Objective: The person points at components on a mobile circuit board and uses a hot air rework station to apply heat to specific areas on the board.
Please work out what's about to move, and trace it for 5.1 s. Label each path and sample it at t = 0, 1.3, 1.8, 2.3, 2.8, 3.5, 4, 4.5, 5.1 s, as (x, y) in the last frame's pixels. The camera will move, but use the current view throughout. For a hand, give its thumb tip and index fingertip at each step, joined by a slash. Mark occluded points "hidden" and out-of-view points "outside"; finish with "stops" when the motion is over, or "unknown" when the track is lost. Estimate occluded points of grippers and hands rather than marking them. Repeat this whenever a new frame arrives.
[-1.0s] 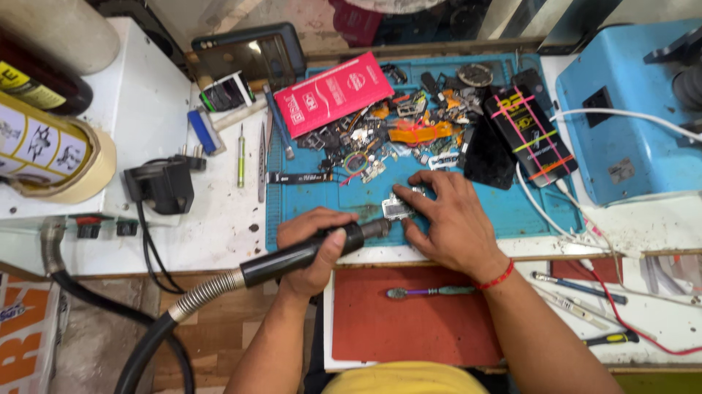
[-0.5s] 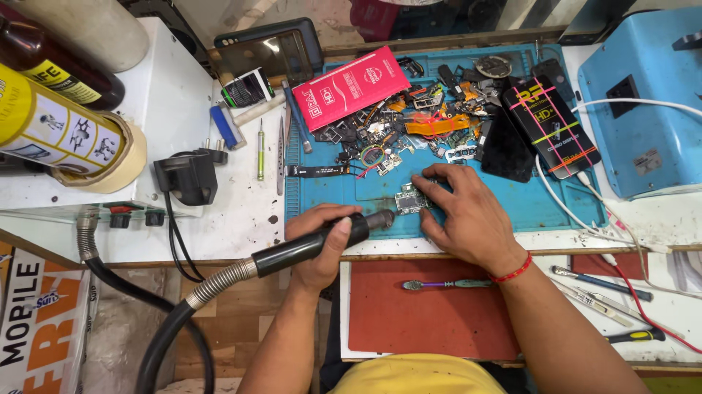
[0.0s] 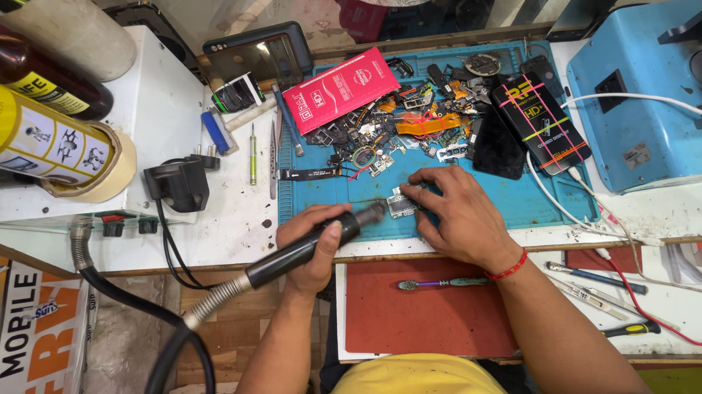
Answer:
black hot air gun with hose: (309, 246) (310, 238) (299, 229) (300, 223) (299, 221) (306, 228) (310, 231) (303, 229) (313, 233)
left hand: (337, 224)/(342, 208) (341, 218)/(348, 203) (327, 206)/(339, 195) (328, 200)/(341, 189) (330, 198)/(340, 187) (337, 208)/(347, 197) (334, 206)/(342, 198) (329, 203)/(338, 194) (338, 206)/(347, 200)
right hand: (421, 215)/(404, 188) (421, 210)/(409, 177) (420, 211)/(412, 174) (419, 211)/(411, 174) (417, 211)/(411, 175) (419, 211)/(410, 174) (406, 216)/(401, 180) (404, 217)/(400, 183) (409, 214)/(403, 179)

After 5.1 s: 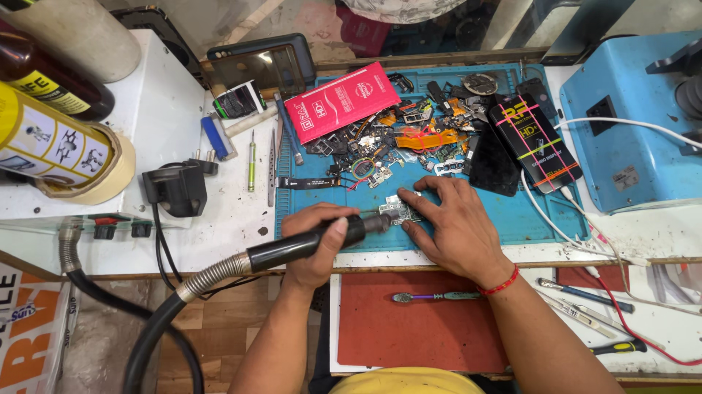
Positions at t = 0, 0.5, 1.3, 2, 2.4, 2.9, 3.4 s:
black hot air gun with hose: (311, 242) (310, 240) (312, 242) (294, 250) (294, 248) (295, 248) (299, 243)
left hand: (337, 216)/(346, 210) (341, 219)/(347, 208) (339, 224)/(346, 211) (325, 228)/(334, 217) (326, 226)/(333, 214) (322, 222)/(333, 209) (332, 226)/(342, 216)

